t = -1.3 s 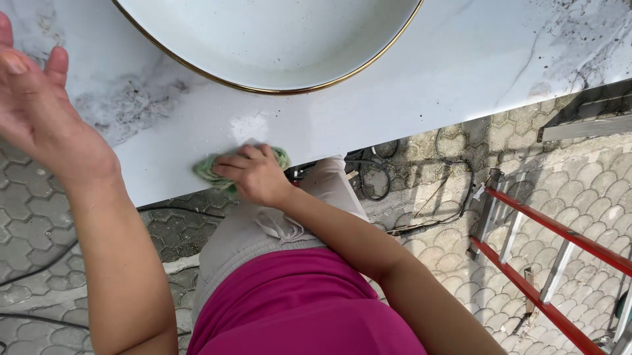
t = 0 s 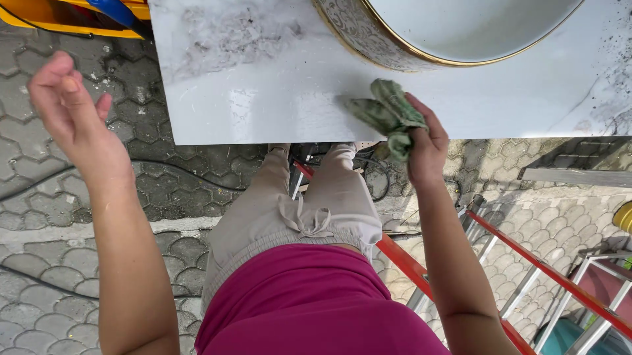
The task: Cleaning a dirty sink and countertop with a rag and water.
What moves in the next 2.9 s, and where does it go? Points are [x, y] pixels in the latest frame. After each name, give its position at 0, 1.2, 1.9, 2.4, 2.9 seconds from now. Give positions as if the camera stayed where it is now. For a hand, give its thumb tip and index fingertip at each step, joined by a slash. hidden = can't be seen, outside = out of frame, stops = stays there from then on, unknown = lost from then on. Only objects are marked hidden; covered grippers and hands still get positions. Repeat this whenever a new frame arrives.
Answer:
green rag: [391, 116] [139, 181] outside [317, 92] hidden
left hand: [59, 91]/[60, 74] [37, 196]/[44, 185] [97, 195]/[102, 188] [95, 140]/[97, 130] [94, 155]/[86, 144]
right hand: [411, 129]/[407, 98] [172, 177]/[131, 166] [282, 5]/outside [348, 99]/[331, 70] [175, 188]/[150, 172]

